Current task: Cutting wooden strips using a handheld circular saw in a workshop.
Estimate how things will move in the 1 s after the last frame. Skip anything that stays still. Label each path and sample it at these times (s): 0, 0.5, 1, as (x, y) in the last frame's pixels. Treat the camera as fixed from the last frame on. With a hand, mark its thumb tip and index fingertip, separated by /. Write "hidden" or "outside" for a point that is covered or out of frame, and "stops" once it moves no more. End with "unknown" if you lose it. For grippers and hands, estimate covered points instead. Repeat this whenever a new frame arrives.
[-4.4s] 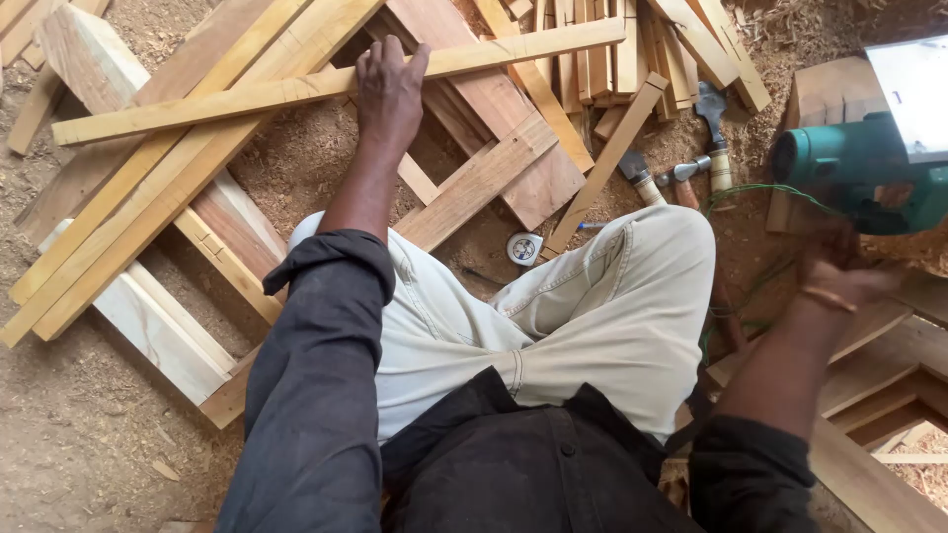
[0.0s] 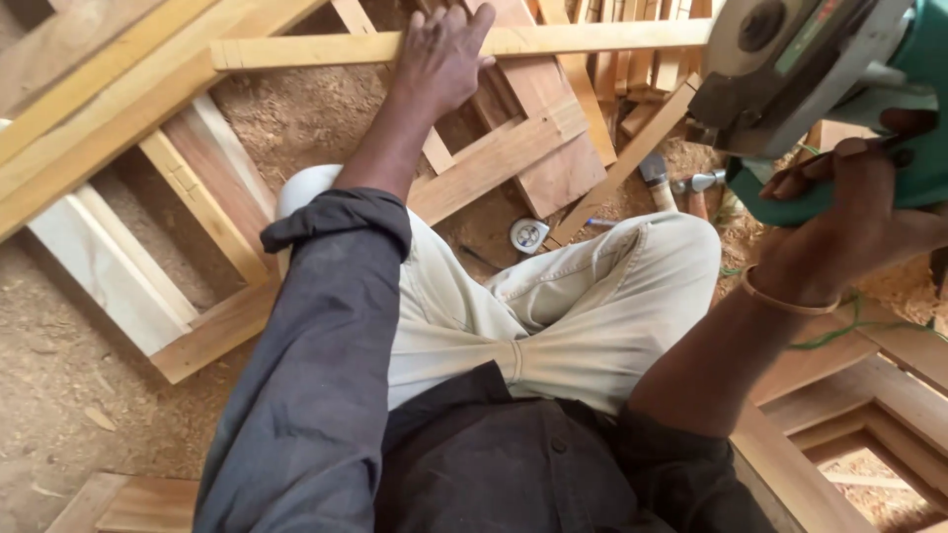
green handheld circular saw: (822, 96) (897, 186) (771, 93)
long yellow wooden strip: (467, 43) (295, 50) (469, 33)
left hand: (488, 58)/(480, 13) (500, 24)/(495, 22) (468, 50)/outside
right hand: (863, 136)/(878, 127) outside/(933, 271) (769, 143)/(807, 113)

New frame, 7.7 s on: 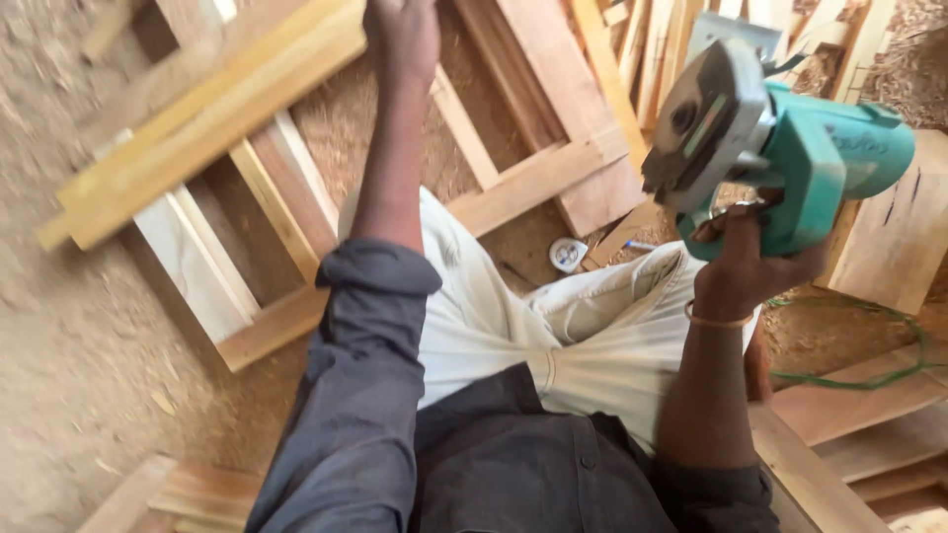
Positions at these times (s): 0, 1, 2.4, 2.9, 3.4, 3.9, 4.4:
green handheld circular saw: (770, 151) (720, 148) (739, 130) (740, 110) (824, 132) outside (925, 166)
long yellow wooden strip: hidden hidden hidden hidden hidden (371, 39) (393, 30)
right hand: (746, 206)/(770, 191) (707, 192)/(729, 171) (746, 125)/(759, 110) (769, 73)/(788, 73) (857, 122)/(859, 117) outside (887, 245)/(895, 216)

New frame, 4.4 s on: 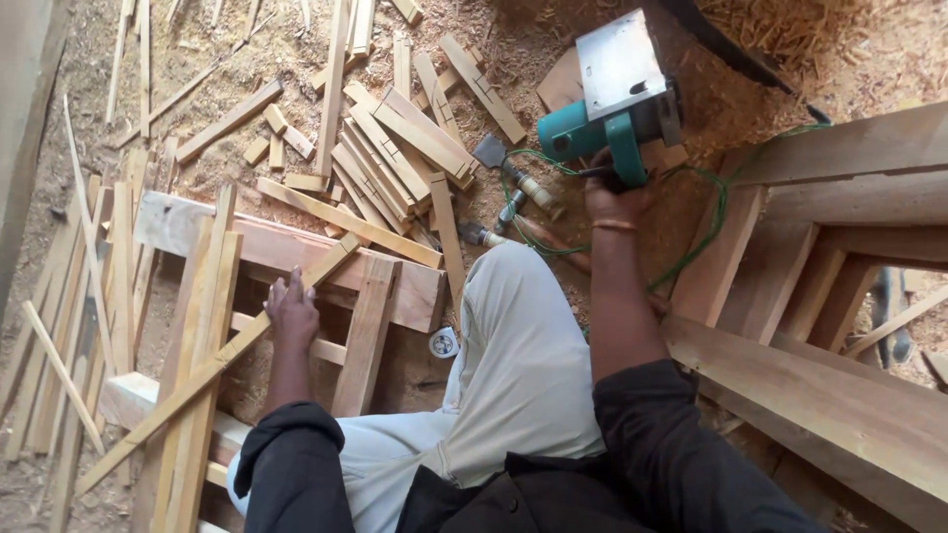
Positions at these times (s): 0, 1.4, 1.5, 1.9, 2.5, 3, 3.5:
green handheld circular saw: (615, 111) (663, 154) (663, 154) (663, 154) (663, 154) (663, 154) (661, 144)
long yellow wooden strip: (222, 361) (117, 436) (108, 442) stops
long yellow wooden strip: (201, 407) (201, 407) (201, 407) (197, 430) (277, 335) (262, 342) (258, 348)
right hand: (662, 163)/(641, 146) (529, 309)/(537, 305) (529, 308)/(538, 306) (532, 307)/(537, 302) (515, 307)/(519, 302) (738, 221)/(678, 215) (707, 175)/(686, 163)

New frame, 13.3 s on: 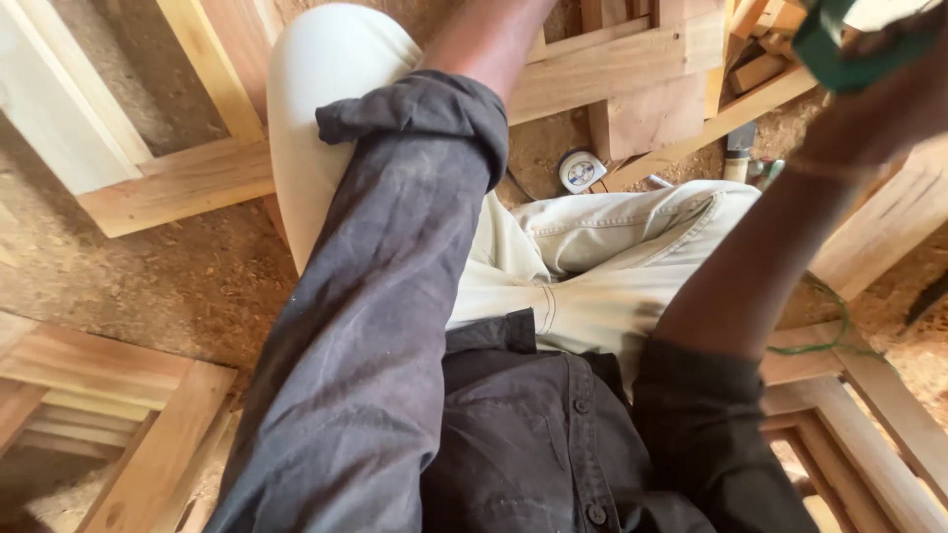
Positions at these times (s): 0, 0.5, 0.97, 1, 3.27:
green handheld circular saw: (867, 37) outside (946, 138) (941, 135) (850, 95)
right hand: outside/(908, 61) outside/(923, 238) outside/(903, 249) outside/(908, 244) (873, 107)/(896, 99)

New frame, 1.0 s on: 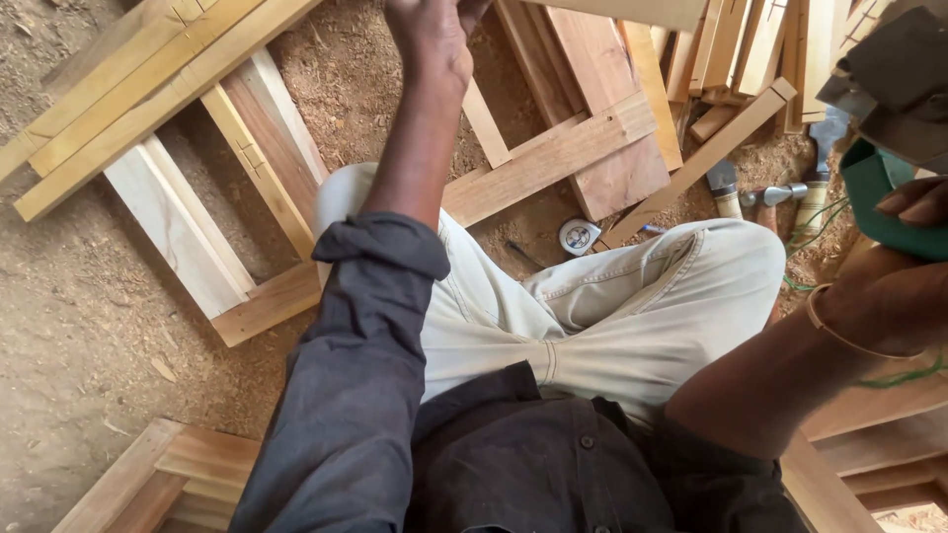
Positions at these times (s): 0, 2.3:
green handheld circular saw: (893, 133) (767, 128)
right hand: outside/(920, 239) (791, 132)/(804, 121)

